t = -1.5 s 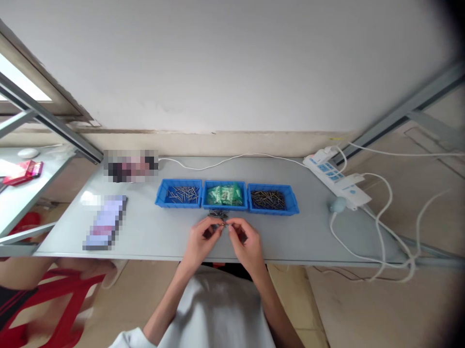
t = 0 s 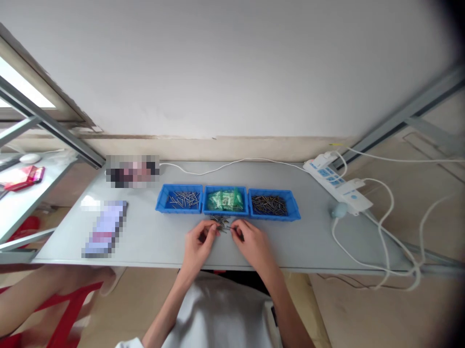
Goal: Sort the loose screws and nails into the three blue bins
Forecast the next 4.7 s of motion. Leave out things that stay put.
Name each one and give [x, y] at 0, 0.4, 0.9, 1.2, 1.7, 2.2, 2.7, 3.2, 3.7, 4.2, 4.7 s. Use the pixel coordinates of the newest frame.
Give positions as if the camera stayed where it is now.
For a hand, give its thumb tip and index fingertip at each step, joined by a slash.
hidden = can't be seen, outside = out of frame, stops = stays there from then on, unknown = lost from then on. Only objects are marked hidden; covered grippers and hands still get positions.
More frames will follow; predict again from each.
silver screw: [228, 227] [222, 228] [224, 228] [223, 230] [223, 231] [186, 202] hidden hidden hidden hidden hidden
left hand: [215, 225]/[218, 228] [220, 230]/[223, 230] [221, 231]/[222, 233] [221, 232]/[220, 235] [220, 233]/[220, 235] [185, 205]/[183, 206] [208, 227]/[211, 227] [220, 232]/[221, 232] [222, 235]/[223, 234] stops

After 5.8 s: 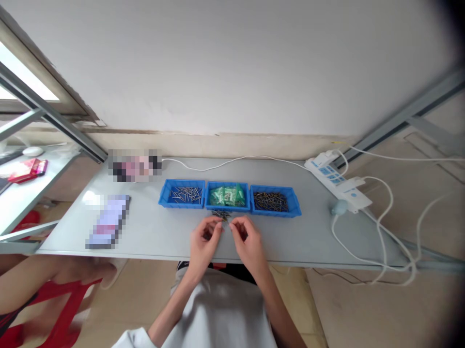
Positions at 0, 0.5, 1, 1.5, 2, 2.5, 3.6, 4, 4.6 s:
dark metal nail: [228, 222] [233, 221] [230, 226] [259, 202] hidden hidden hidden hidden hidden
right hand: [233, 224]/[232, 227] [238, 223]/[234, 223] [235, 226]/[233, 225] [263, 207]/[262, 204] [233, 221]/[227, 215] [232, 222]/[231, 222] [234, 227]/[229, 226] stops

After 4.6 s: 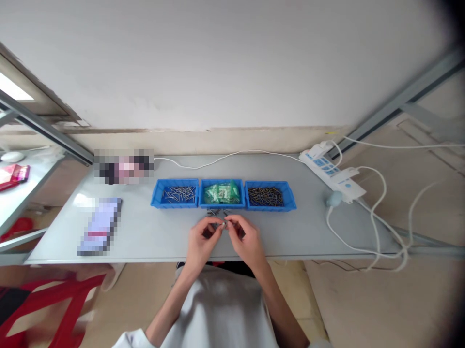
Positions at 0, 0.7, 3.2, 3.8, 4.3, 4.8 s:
left hand: [222, 226]/[222, 226] [201, 212]/[201, 211] [201, 264]/[205, 262] [226, 223]/[227, 223] [224, 222]/[227, 220] [199, 210]/[194, 202]

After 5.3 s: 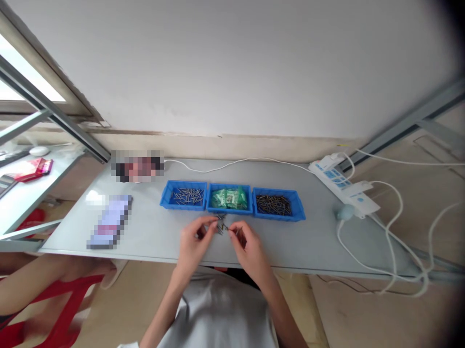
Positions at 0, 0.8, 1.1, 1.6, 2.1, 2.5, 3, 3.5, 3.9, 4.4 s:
dark metal nail: hidden hidden hidden [227, 229] [230, 229] [231, 228] [228, 230] [271, 201] hidden hidden
left hand: [213, 224]/[215, 222] [223, 227]/[225, 226] [223, 227]/[223, 227] [194, 207]/[193, 199] [226, 232]/[230, 230] [227, 232]/[230, 230] [228, 232]/[230, 231] [199, 220]/[204, 219] [203, 219]/[207, 220] [228, 233]/[229, 232]
right hand: [232, 231]/[230, 233] [245, 229]/[240, 226] [240, 229]/[234, 228] [231, 231]/[229, 233] [235, 233]/[232, 232] [237, 233]/[234, 230] [231, 234]/[229, 231] [270, 206]/[269, 202] [228, 229]/[222, 231] [231, 231]/[229, 231]

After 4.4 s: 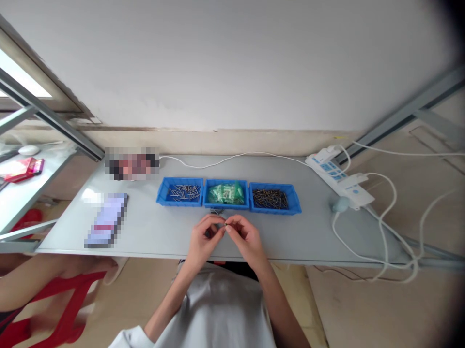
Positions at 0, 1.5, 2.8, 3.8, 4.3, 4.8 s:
small metal fastener: hidden [213, 216] [223, 221] hidden hidden hidden
dark metal nail: hidden hidden hidden [224, 218] [228, 217] [233, 218]
left hand: [225, 227]/[226, 227] [208, 217]/[211, 219] [222, 222]/[222, 220] [211, 215]/[212, 216] stops
right hand: [228, 226]/[226, 226] [218, 220]/[213, 213] [228, 224]/[223, 222] [225, 219]/[225, 219] [231, 220]/[230, 220] [237, 221]/[235, 221]

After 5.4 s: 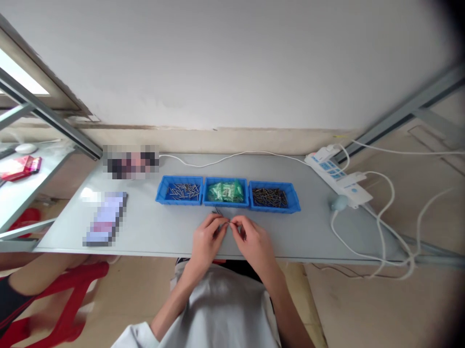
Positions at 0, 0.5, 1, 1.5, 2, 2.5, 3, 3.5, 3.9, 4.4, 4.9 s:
dark metal nail: [229, 221] [224, 223] [269, 192] hidden hidden hidden hidden hidden hidden hidden hidden
left hand: [226, 224]/[230, 221] [223, 225]/[229, 223] [202, 214]/[208, 214] [206, 213]/[211, 214] [220, 221]/[224, 220] [223, 224]/[228, 222] [218, 221]/[216, 209] [194, 202]/[194, 194] [216, 220]/[222, 216] stops
right hand: [235, 224]/[232, 225] [228, 226]/[225, 223] [268, 195]/[270, 189] [226, 217]/[225, 219] [228, 222]/[226, 221] [232, 219]/[228, 220] [230, 219]/[226, 220] [221, 218]/[221, 217] [225, 221]/[223, 221] [232, 218]/[227, 219] [229, 218]/[225, 219]

